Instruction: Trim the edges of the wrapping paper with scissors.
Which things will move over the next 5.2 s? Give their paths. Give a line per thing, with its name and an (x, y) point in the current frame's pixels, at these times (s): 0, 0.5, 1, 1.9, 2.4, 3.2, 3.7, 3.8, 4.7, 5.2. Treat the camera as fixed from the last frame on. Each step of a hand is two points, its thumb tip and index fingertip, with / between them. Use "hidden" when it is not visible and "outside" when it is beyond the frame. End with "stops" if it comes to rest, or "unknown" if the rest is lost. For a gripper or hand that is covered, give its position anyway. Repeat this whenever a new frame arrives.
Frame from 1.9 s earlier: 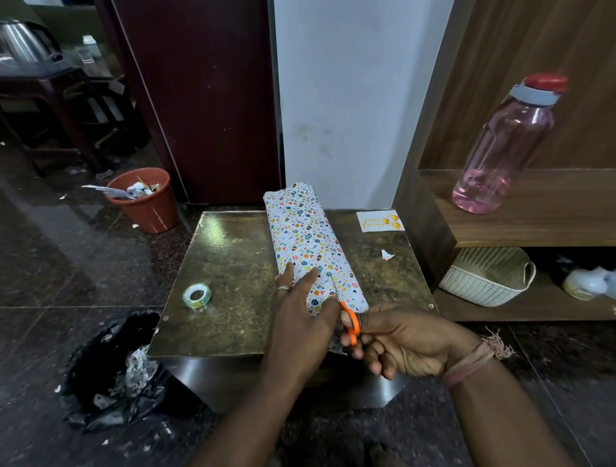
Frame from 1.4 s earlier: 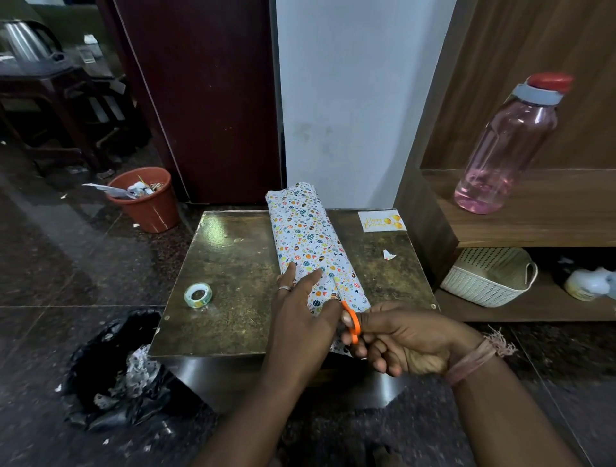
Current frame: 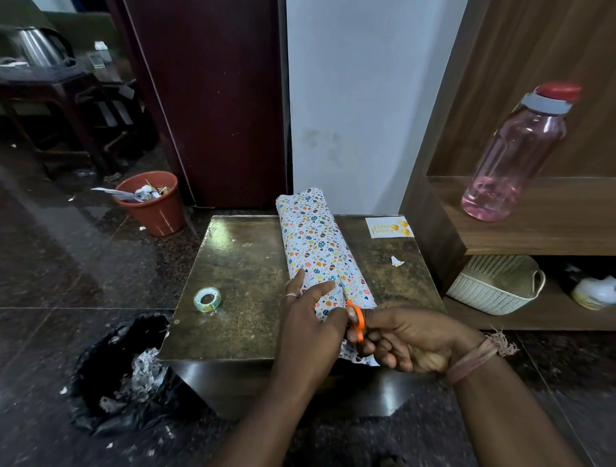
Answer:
orange-handled scissors: (353, 312) (353, 309) (351, 306) (346, 298) (346, 297) (345, 291) (348, 286) (348, 284) (343, 282) (344, 276)
left hand: (340, 312)/(340, 282) (339, 313)/(341, 283) (344, 309)/(339, 283) (343, 306)/(338, 284) (318, 277)/(318, 253) (320, 282)/(309, 245) (318, 289)/(299, 250) stops
right hand: (345, 315)/(350, 342) (345, 318)/(351, 341) (341, 313)/(346, 339) (336, 302)/(351, 327) (338, 306)/(346, 328) (339, 302)/(344, 325) (339, 284)/(344, 319) (338, 282)/(344, 317) (334, 289)/(338, 310) (335, 275)/(339, 308)

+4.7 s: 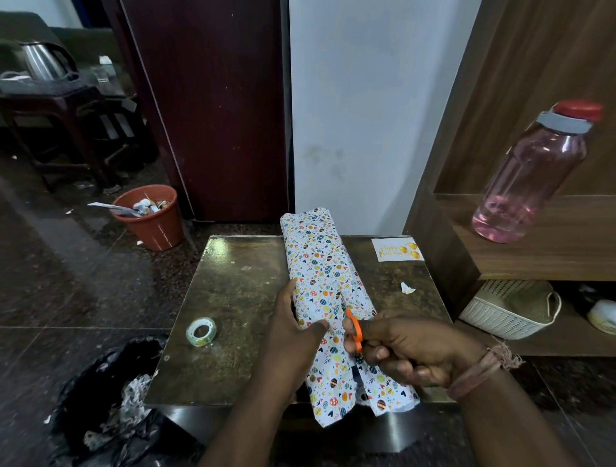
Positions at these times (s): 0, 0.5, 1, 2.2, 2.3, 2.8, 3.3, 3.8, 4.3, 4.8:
orange-handled scissors: (351, 319) (353, 312) (352, 312) (383, 286) (381, 293) (378, 279) (385, 265) (374, 268) (367, 266) (374, 263)
patterned wrapping paper around a box: (330, 299) (333, 300) (332, 302) (345, 325) (346, 326) (348, 326) (348, 327) (347, 326) (344, 328) (343, 330)
left hand: (323, 322)/(304, 279) (325, 324)/(304, 279) (324, 324)/(304, 280) (341, 350)/(315, 277) (340, 333)/(333, 279) (364, 339)/(346, 289) (349, 348)/(342, 282) (332, 351)/(342, 297) (333, 345)/(337, 293) (358, 335)/(353, 297)
right hand: (342, 327)/(346, 350) (342, 312)/(347, 348) (343, 320)/(351, 346) (370, 302)/(373, 313) (368, 310)/(368, 320) (358, 286)/(362, 305) (368, 270)/(365, 295) (356, 274)/(354, 301) (355, 267)/(345, 296) (358, 269)/(353, 292)

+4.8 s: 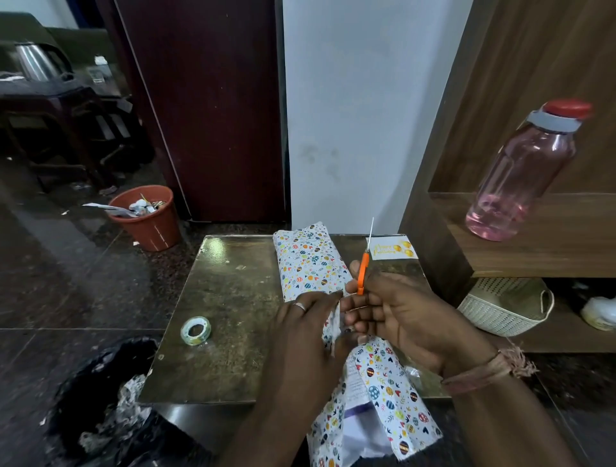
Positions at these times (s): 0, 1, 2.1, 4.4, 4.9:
orange-handled scissors: (366, 260) (330, 309) (316, 341) (373, 316) (380, 309)
patterned wrapping paper around a box: (335, 327) (334, 327) (332, 331) (346, 344) (345, 340)
small scrap of wrapping paper: hidden (294, 295) (292, 289) (329, 302) (313, 289)
left hand: (350, 332)/(346, 295) (308, 296)/(314, 315) (300, 287)/(303, 299) (332, 303)/(336, 303) (319, 296)/(319, 302)
right hand: (349, 267)/(345, 289) (320, 321)/(308, 350) (308, 363)/(298, 370) (389, 305)/(386, 297) (395, 318)/(401, 332)

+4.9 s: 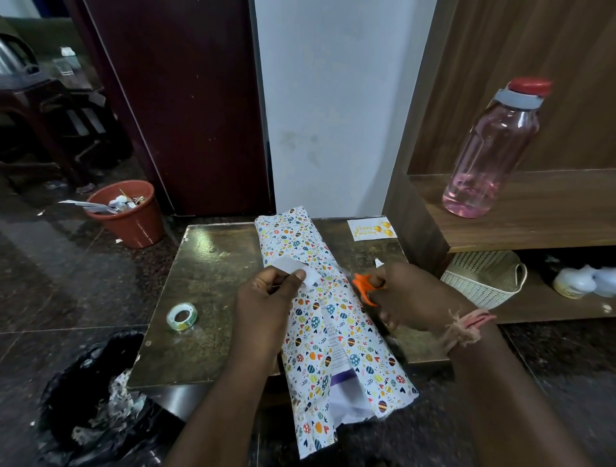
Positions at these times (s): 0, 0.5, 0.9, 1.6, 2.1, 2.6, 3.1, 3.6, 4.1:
orange-handled scissors: (359, 284) (328, 245) (319, 249) (319, 247) (323, 247) (328, 255) (391, 257) (371, 255) (349, 307)
small scrap of wrapping paper: (295, 268) (315, 273) (312, 269) (307, 262) (338, 268) (364, 272) (386, 276) (381, 272) (376, 268)
left hand: (300, 273)/(301, 280) (308, 276)/(316, 264) (315, 288)/(333, 290) (310, 275)/(305, 259) (319, 282)/(324, 270) (321, 286)/(315, 260) (285, 275)/(292, 256) (300, 283)/(304, 264) (329, 312)/(296, 251)
right hand: (374, 292)/(379, 303) (323, 267)/(318, 272) (322, 270)/(328, 266) (323, 267)/(325, 255) (326, 267)/(332, 258) (333, 274)/(334, 263) (393, 272)/(398, 265) (373, 274)/(372, 275) (343, 316)/(343, 343)

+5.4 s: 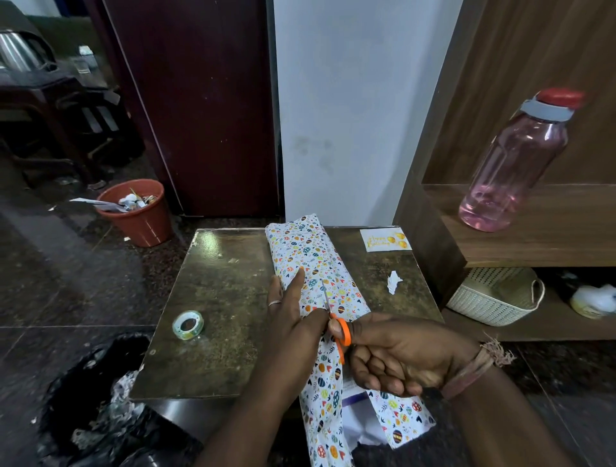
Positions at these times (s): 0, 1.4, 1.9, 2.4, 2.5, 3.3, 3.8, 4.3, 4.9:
orange-handled scissors: (337, 324) (337, 322) (337, 318) (337, 316) (336, 314) (334, 302) (331, 298) (328, 298) (323, 289)
left hand: (324, 309)/(310, 260) (331, 313)/(311, 267) (336, 316)/(318, 271) (335, 322)/(315, 271) (338, 324)/(315, 270) (349, 350)/(316, 269) (313, 302)/(308, 264) stops
right hand: (328, 322)/(355, 372) (332, 333)/(367, 362) (328, 325)/(373, 367) (332, 327)/(371, 360) (330, 326)/(368, 359) (319, 306)/(368, 348) (320, 297)/(358, 338) (318, 302)/(359, 335) (314, 289)/(353, 318)

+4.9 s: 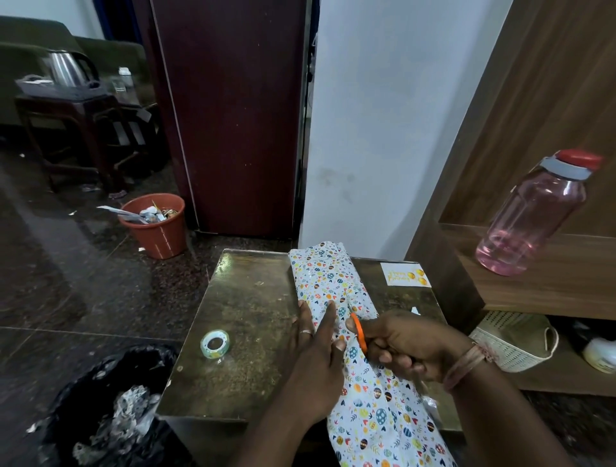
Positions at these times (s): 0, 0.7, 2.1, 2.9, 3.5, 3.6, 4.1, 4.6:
orange-handled scissors: (356, 321) (356, 309) (349, 287) (347, 282) (354, 288) (355, 289) (368, 318) (390, 336)
patterned wrapping paper around a box: (357, 354) (357, 349) (353, 341) (357, 343) (359, 346) (360, 347) (371, 378) (387, 404)
left hand: (340, 335)/(335, 295) (342, 340)/(337, 296) (342, 342)/(343, 298) (343, 341)/(342, 297) (348, 319)/(333, 281) (349, 322)/(335, 284) (357, 354)/(340, 306) (398, 355)/(353, 299)
right hand: (346, 320)/(385, 352) (346, 310)/(356, 337) (343, 289)/(352, 309) (340, 282)/(353, 302) (349, 295)/(358, 309) (349, 295)/(359, 312) (362, 323)/(364, 348) (382, 339)/(407, 371)

